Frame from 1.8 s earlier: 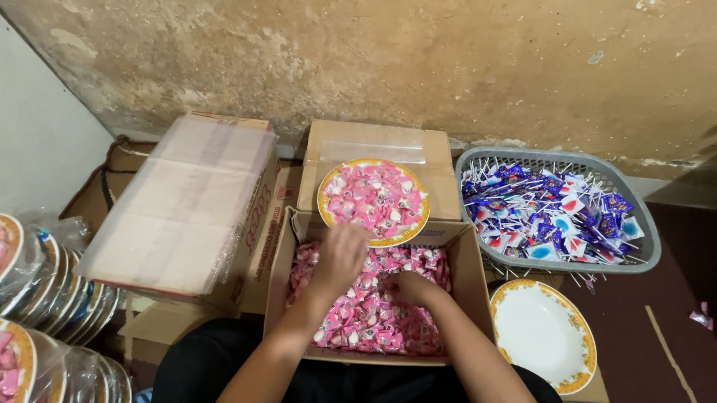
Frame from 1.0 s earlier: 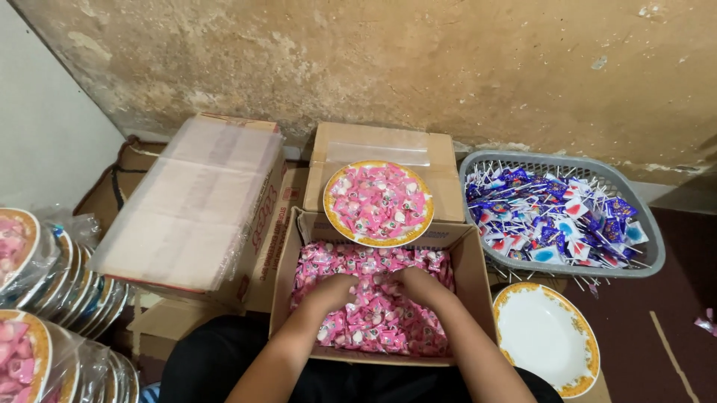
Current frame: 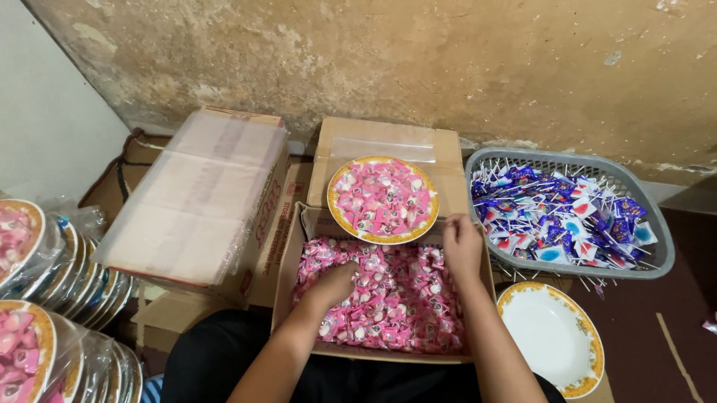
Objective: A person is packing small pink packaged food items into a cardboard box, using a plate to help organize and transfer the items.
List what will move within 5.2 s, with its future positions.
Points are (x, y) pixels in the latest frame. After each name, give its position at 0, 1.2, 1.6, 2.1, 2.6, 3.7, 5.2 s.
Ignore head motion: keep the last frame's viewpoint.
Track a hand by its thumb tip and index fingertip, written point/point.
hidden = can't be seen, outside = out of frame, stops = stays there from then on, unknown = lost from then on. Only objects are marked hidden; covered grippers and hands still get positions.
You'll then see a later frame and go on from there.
clear plastic bag: (383, 152) (383, 152) (383, 152) (383, 152) (383, 152) (383, 152) (364, 180)
handful of pink wrapped candies: hidden (393, 280) (382, 217) hidden hidden hidden hidden
left hand: (350, 293)/(359, 281) (366, 292)/(377, 283) (383, 232)/(396, 223) (414, 253)/(411, 219) (336, 227)/(337, 210) (333, 209)/(329, 197) (354, 242)/(352, 236)
right hand: (448, 225)/(445, 222) (399, 280)/(397, 266) (407, 270)/(404, 259) (407, 266)/(405, 256) (410, 256)/(404, 241) (417, 237)/(420, 247) (406, 235)/(419, 224)

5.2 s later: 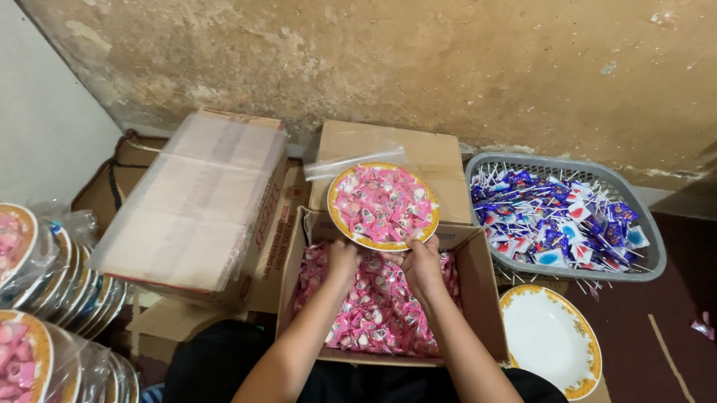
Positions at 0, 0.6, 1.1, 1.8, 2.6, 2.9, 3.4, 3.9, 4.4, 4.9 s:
yellow-rimmed plate of pink candies: (383, 206) (374, 208) (370, 205) (368, 197) (397, 168) (401, 165) (408, 166) (408, 166) (389, 193) (386, 196)
clear plastic bag: (364, 182) (369, 201) (364, 206) (379, 201) (399, 190) (402, 192) (402, 196) (391, 200) (386, 233) (387, 233)
left hand: (354, 245)/(351, 238) (374, 288)/(335, 252) (339, 249)/(314, 233) (374, 228)/(378, 230) (398, 201)/(403, 201) (409, 191)/(415, 194) (411, 217)/(417, 216) (329, 221)/(317, 222) (328, 285)/(329, 276) (345, 217)/(347, 225)
right hand: (409, 238)/(421, 227) (402, 236)/(410, 229) (431, 225)/(430, 225) (437, 235)/(432, 233) (444, 263)/(442, 264) (450, 274)/(448, 275) (454, 278)/(442, 268) (419, 247)/(419, 253) (433, 278)/(432, 278) (439, 237)/(434, 233)

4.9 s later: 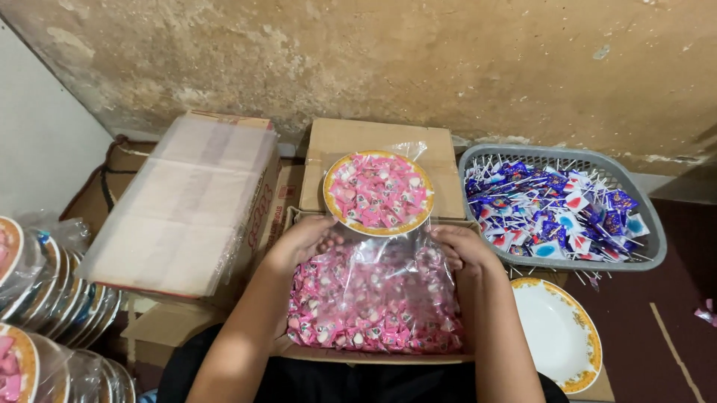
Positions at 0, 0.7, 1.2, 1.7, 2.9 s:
yellow-rimmed plate of pink candies: (379, 193) (376, 200) (374, 203) (372, 213) (379, 231)
clear plastic bag: (381, 229) (376, 209) (374, 205) (373, 211) (378, 226)
left hand: (339, 215)/(341, 223) (332, 235)/(333, 233) (341, 242)/(341, 242) (328, 223)/(337, 217) (337, 231)/(335, 227)
right hand: (434, 232)/(429, 228) (419, 218)/(430, 225) (401, 229)/(416, 220) (401, 231)/(395, 231) (424, 224)/(415, 226)

